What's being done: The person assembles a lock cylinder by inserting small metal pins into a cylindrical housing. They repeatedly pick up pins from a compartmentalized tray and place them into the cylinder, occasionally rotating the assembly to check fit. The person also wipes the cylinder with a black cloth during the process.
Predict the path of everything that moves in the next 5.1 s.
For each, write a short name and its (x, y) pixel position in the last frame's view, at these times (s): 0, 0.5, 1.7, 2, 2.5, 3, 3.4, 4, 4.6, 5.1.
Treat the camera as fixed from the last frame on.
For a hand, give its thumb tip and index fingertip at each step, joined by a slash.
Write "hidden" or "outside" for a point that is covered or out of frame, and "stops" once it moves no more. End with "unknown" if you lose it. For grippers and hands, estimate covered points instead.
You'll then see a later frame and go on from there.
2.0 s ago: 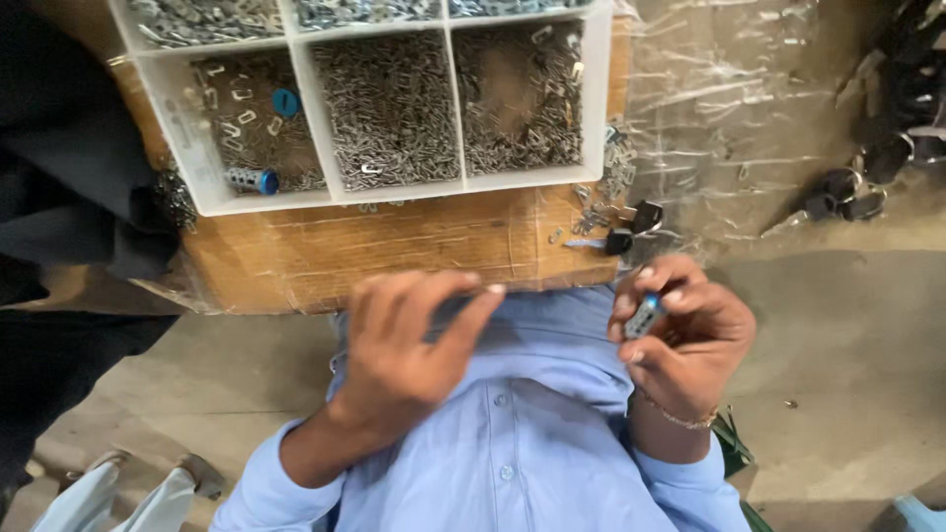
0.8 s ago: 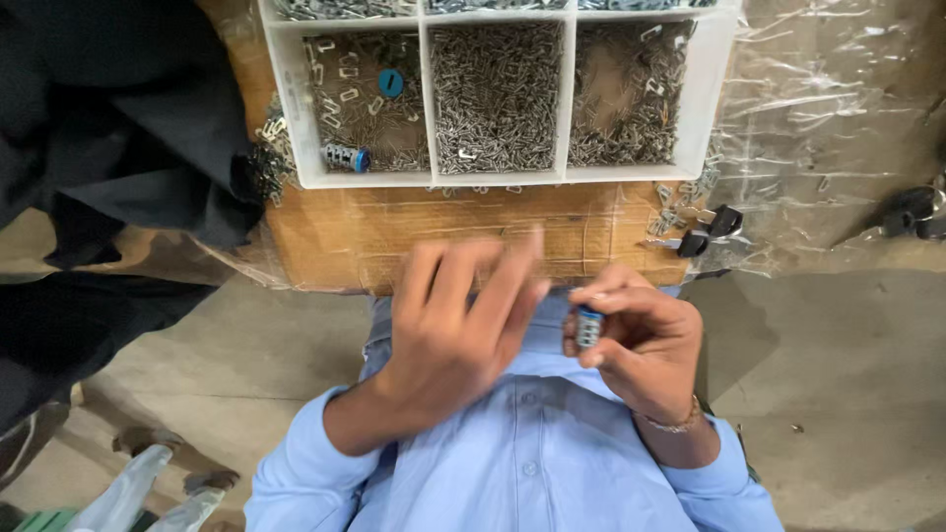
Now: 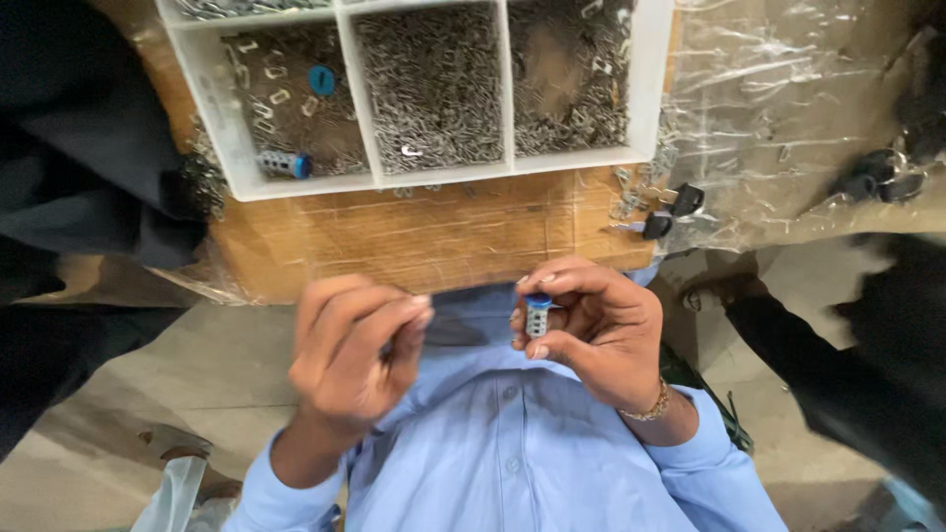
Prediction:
blue-capped lock cylinder: (537, 315) (525, 313) (494, 337) (509, 330) (547, 310) (543, 321) (540, 308) (543, 307) (536, 344) (644, 348)
left hand: (430, 304)/(431, 298) (489, 356)/(505, 336) (343, 289)/(302, 241) (326, 286)/(313, 286) (526, 327)/(533, 317) (497, 297)/(483, 255) (461, 300)/(467, 286) (455, 295)/(453, 284) (526, 366)/(515, 344) (576, 271)/(573, 208)
right hand: (531, 340)/(545, 288) (525, 354)/(526, 310) (500, 371)/(495, 322) (512, 353)/(514, 303) (540, 337)/(551, 288) (537, 349)/(542, 300) (537, 336)/(548, 287) (537, 335)/(548, 284) (534, 376)/(538, 334) (635, 374)/(650, 320)

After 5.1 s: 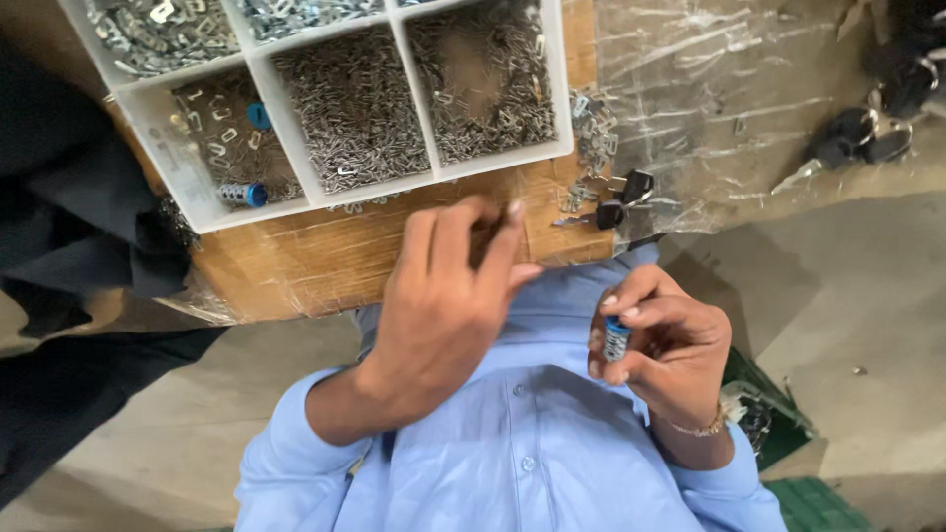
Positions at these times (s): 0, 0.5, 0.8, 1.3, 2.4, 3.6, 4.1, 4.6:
blue-capped lock cylinder: (615, 338) (534, 308) (506, 319) (442, 335) (468, 304) (870, 216) (433, 284) hidden
pair of black-headed keys: (621, 202) (621, 202) (621, 202) (621, 202) (621, 202) hidden (282, 302) hidden
left hand: (534, 266)/(519, 203) (440, 320)/(436, 312) (482, 347)/(477, 335) (296, 311)/(239, 282) (289, 319)/(271, 311) (614, 200)/(601, 185) (283, 325)/(257, 300) outside
right hand: (608, 366)/(619, 310) (528, 335)/(538, 287) (516, 337)/(519, 297) (450, 361)/(438, 315) (472, 334)/(467, 280) (888, 232)/(897, 192) (442, 276)/(455, 251) (423, 371)/(434, 294)

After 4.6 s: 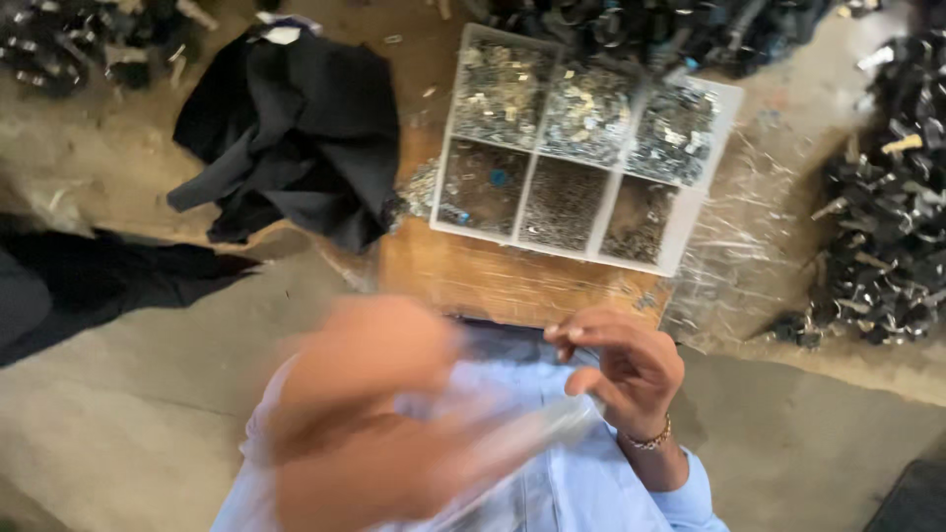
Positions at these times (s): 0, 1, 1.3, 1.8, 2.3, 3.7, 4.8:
blue-capped lock cylinder: (454, 214) hidden hidden (639, 220) (608, 205) (590, 218) (601, 213)
left hand: (496, 342)/(516, 319) (444, 239)/(468, 219) (442, 240)/(452, 228) (575, 228)/(586, 201) (567, 207)/(575, 193) (581, 209)/(584, 197) (572, 220)/(573, 204)
right hand: (572, 381)/(579, 338) outside (572, 323)/(566, 328) (657, 218)/(658, 194) (607, 229)/(636, 193) (590, 233)/(616, 203) (596, 227)/(630, 198)

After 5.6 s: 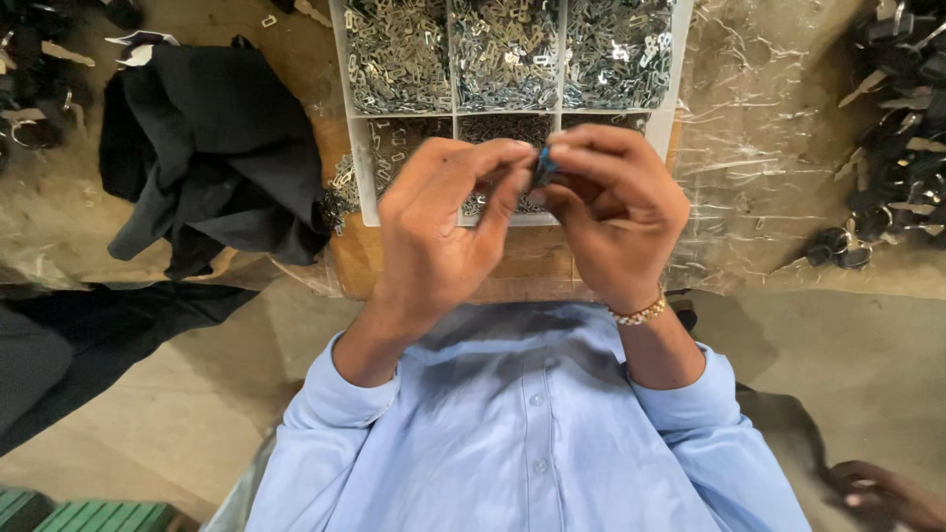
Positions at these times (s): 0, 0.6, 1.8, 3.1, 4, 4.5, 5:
blue-capped lock cylinder: (542, 167) (548, 165) (538, 168) (541, 168) (531, 189) (558, 158) (551, 175)
left hand: (523, 164)/(521, 139) (531, 167)/(531, 153) (520, 190)/(519, 166) (525, 177)/(513, 152) (521, 197)/(509, 173) (510, 170)/(508, 156) (527, 183)/(519, 170)
right hand: (545, 182)/(562, 155) (543, 182)/(568, 146) (546, 181)/(552, 159) (546, 184)/(555, 155) (533, 209)/(539, 183) (549, 184)/(575, 142) (547, 188)/(564, 161)

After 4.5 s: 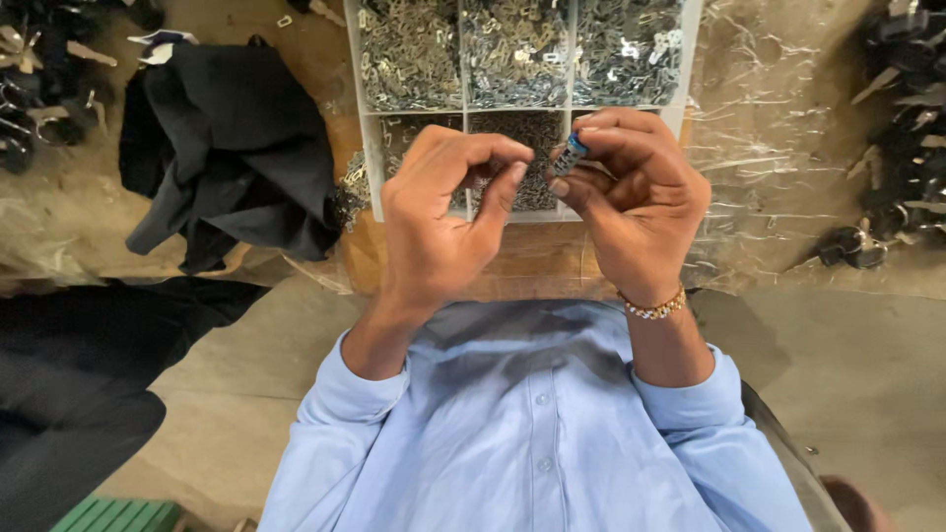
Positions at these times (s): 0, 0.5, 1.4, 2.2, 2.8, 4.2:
left hand: (520, 164)/(517, 150) (536, 177)/(529, 164) (532, 167)/(517, 160) (535, 156)/(529, 148) (543, 164)/(538, 155) (527, 172)/(517, 162)
right hand: (558, 180)/(585, 138) (556, 185)/(574, 156) (562, 179)/(585, 128) (565, 177)/(588, 140) (563, 174)/(587, 143) (563, 173)/(582, 130)

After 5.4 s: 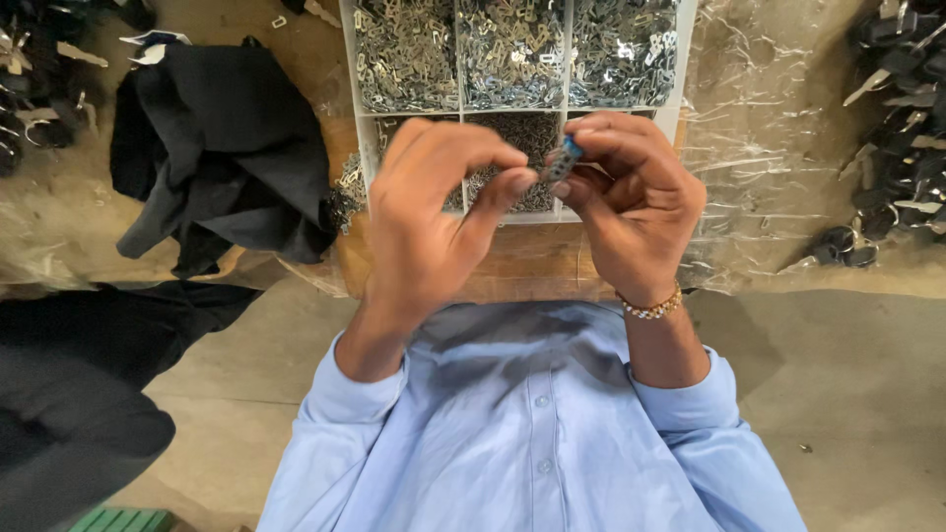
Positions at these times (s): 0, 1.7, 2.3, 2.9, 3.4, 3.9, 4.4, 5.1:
blue-capped lock cylinder: (563, 160) (689, 377) (656, 320) (716, 269) (726, 296) (533, 332) (512, 331) (549, 320)
right hand: (557, 180)/(583, 142) (665, 391)/(699, 362) (641, 341)/(672, 311) (702, 287)/(740, 263) (701, 320)/(746, 286) (533, 352)/(539, 318) (509, 350)/(513, 317) (543, 343)/(553, 308)

